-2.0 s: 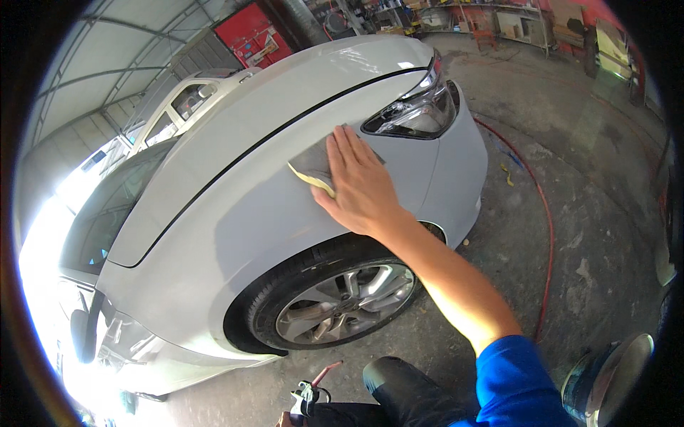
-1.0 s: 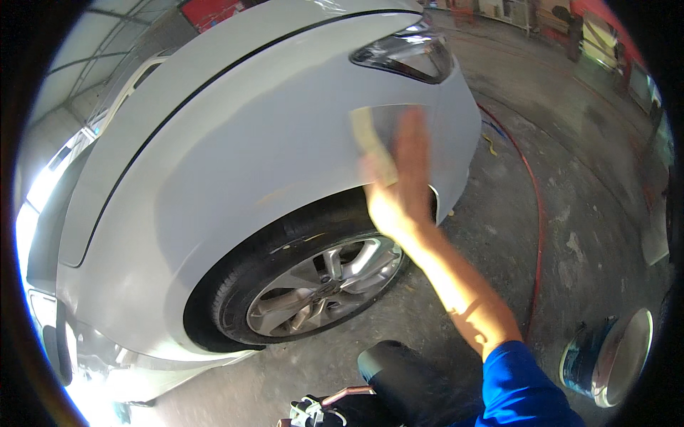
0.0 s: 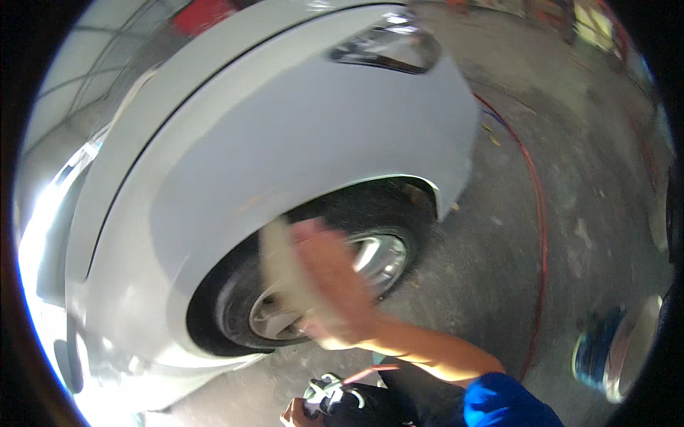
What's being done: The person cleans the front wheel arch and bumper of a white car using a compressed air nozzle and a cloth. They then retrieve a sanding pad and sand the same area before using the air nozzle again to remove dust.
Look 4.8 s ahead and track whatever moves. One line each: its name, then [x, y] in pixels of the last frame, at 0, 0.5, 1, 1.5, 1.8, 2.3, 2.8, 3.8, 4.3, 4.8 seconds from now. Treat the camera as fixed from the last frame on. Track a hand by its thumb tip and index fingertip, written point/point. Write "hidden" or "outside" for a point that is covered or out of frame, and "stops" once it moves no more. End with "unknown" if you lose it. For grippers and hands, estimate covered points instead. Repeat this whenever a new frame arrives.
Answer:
gray and yellow sanding pad: [291, 269] [218, 238] [440, 164] [465, 127] [467, 118] [489, 83] [482, 70] [474, 48] [473, 45] [470, 72]
air blow gun with red nozzle and hose: [325, 393] [423, 367] [435, 357] [510, 339] [508, 315] hidden hidden hidden hidden hidden
left hand: [327, 397]/[312, 401] [380, 369]/[374, 356] [417, 376]/[404, 365] [494, 361]/[497, 350] [493, 313]/[492, 318] [480, 328]/[478, 327] [464, 337]/[457, 344] [427, 366]/[427, 367] [427, 352]/[428, 346] [418, 359]/[414, 354]
right hand: [302, 307]/[315, 240] [230, 276]/[197, 243] [445, 178]/[436, 147] [470, 164]/[468, 98] [477, 150]/[467, 94] [497, 101]/[483, 67] [488, 96]/[481, 52] [473, 66]/[474, 45] [470, 51]/[473, 46] [470, 83]/[475, 66]

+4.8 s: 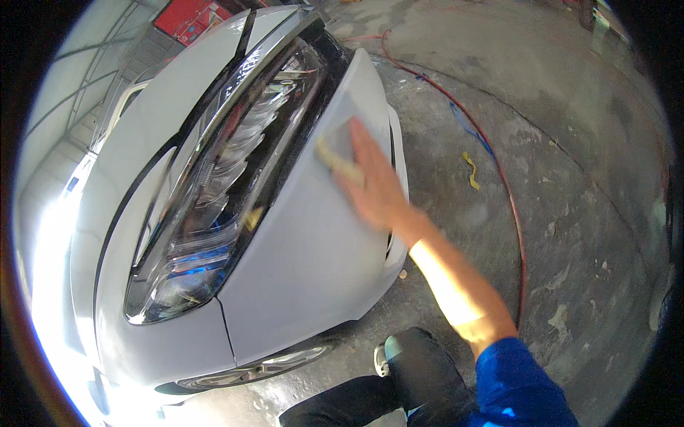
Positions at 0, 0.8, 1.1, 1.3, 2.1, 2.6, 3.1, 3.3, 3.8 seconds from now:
gray and yellow sanding pad: [341, 148] [355, 147] [273, 332] [326, 225] [244, 363] [233, 341] [209, 353] [180, 357] [128, 367]
air blow gun with red nozzle and hose: hidden outside outside outside outside outside outside outside [306, 405]
left hand: outside outside outside outside outside outside outside outside [298, 413]/[300, 418]
right hand: [333, 177]/[357, 126] [331, 188]/[367, 141] [289, 325]/[275, 296] [309, 270]/[320, 208] [266, 367]/[237, 365] [259, 354]/[216, 349] [240, 354]/[187, 353] [211, 365]/[162, 361] [145, 377]/[123, 369]

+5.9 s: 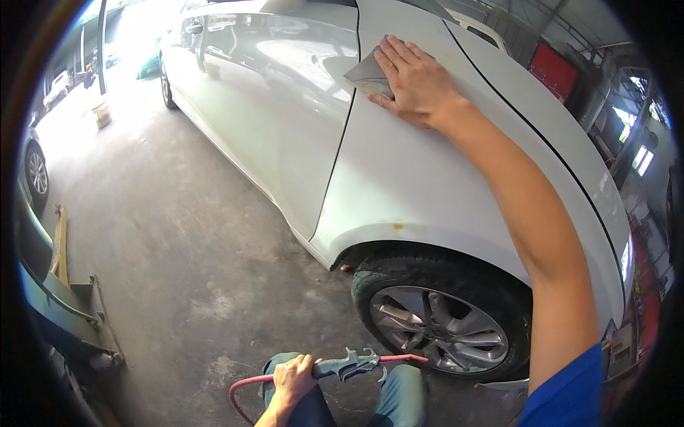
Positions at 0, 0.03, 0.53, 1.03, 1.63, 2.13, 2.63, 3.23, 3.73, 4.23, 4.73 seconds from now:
gray and yellow sanding pad: [376, 74] [375, 77] [398, 91] [375, 85] [386, 115] [402, 135] [390, 210] [527, 256] [481, 223] [344, 227] [338, 221]
right hand: [374, 95]/[383, 50] [377, 99]/[387, 52] [400, 115]/[407, 65] [391, 104]/[379, 62] [412, 133]/[396, 84] [426, 164]/[414, 111] [410, 221]/[383, 189] [522, 275]/[531, 229] [480, 248]/[480, 198] [355, 248]/[335, 218] [344, 244]/[340, 222]

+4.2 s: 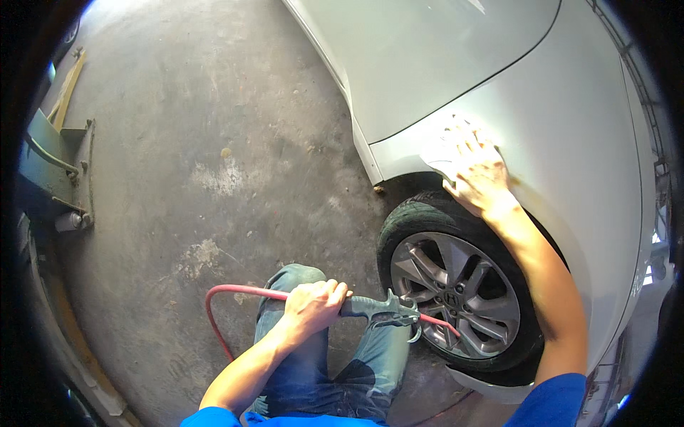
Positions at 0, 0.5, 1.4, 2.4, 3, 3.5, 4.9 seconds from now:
gray and yellow sanding pad: [447, 152] [432, 142] [407, 183] [413, 183] [420, 179] [537, 247] [522, 409]
air blow gun with red nozzle and hose: [385, 310] [383, 310] [384, 316] [378, 338] [368, 338] [367, 317] [333, 286]
left hand: [349, 296]/[336, 295] [346, 295]/[333, 296] [346, 299]/[334, 301] [334, 317]/[323, 322] [333, 314]/[315, 320] [330, 301]/[316, 300] [293, 282]/[296, 276]
right hand: [445, 180]/[442, 137] [427, 168]/[432, 143] [408, 203]/[402, 172] [418, 200]/[405, 174] [426, 196]/[414, 167] [530, 279]/[539, 232] [503, 422]/[510, 408]

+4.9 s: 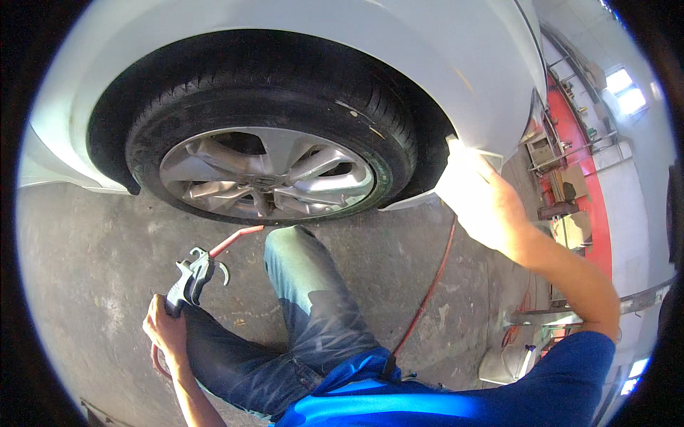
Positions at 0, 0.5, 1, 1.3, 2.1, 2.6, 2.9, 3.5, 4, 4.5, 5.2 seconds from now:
gray and yellow sanding pad: [464, 169] [418, 206] [372, 226] [380, 266] [426, 297] outside outside [518, 416] outside outside outside
air blow gun with red nozzle and hose: [193, 278] [183, 287] [176, 299] [166, 279] [239, 318] [399, 381] [427, 393] [491, 318] [484, 266] [470, 229] [498, 240]
left hand: [173, 309]/[164, 305] [167, 317]/[158, 313] [167, 326]/[156, 319] [157, 315]/[147, 313] [221, 343]/[203, 336] outside outside [528, 419]/[522, 395] outside/[502, 421] outside outside
right hand: [462, 202]/[446, 182] [418, 226]/[416, 201] [370, 241]/[370, 219] [387, 260]/[380, 255] [434, 287]/[427, 285] outside [453, 407]/[446, 407] [483, 341]/[466, 324] [481, 272]/[474, 284] [468, 236]/[470, 258] [504, 243]/[487, 256]

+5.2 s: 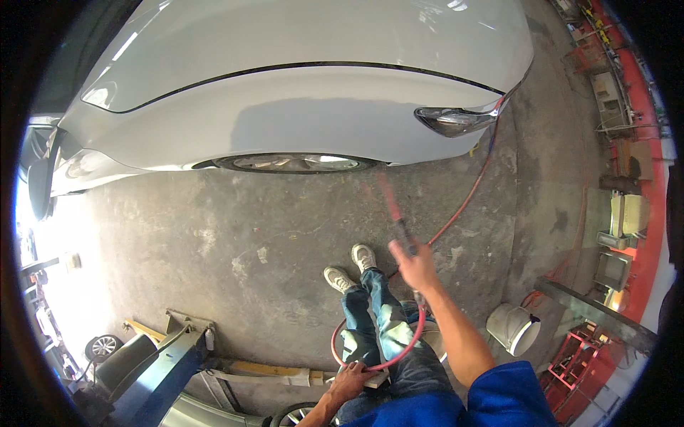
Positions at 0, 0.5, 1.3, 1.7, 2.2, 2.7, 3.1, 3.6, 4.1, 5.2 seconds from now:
gray and yellow sanding pad: [372, 378] [372, 375] [377, 368] [378, 362] [364, 334] [337, 327] [295, 327] [259, 313] [266, 332] [270, 335]
air blow gun with red nozzle and hose: [405, 236] [335, 237] [371, 208] [341, 198] [228, 184] [224, 189] [221, 187] [218, 188] [206, 196] [194, 200]
left hand: [360, 380]/[378, 371] [361, 379]/[376, 369] [365, 375]/[379, 360] [368, 369]/[377, 352] [364, 349]/[360, 327] [339, 341]/[331, 319] [297, 339]/[292, 319] [263, 325]/[256, 307] [266, 343]/[265, 328] [270, 346]/[269, 330]
right hand: [396, 242]/[400, 242] [330, 248]/[340, 243] [355, 217]/[367, 221] [317, 211]/[331, 214] [225, 199]/[243, 191] [225, 200]/[239, 190] [219, 196]/[234, 192] [219, 197]/[229, 193] [202, 205]/[215, 202] [190, 208]/[202, 208]

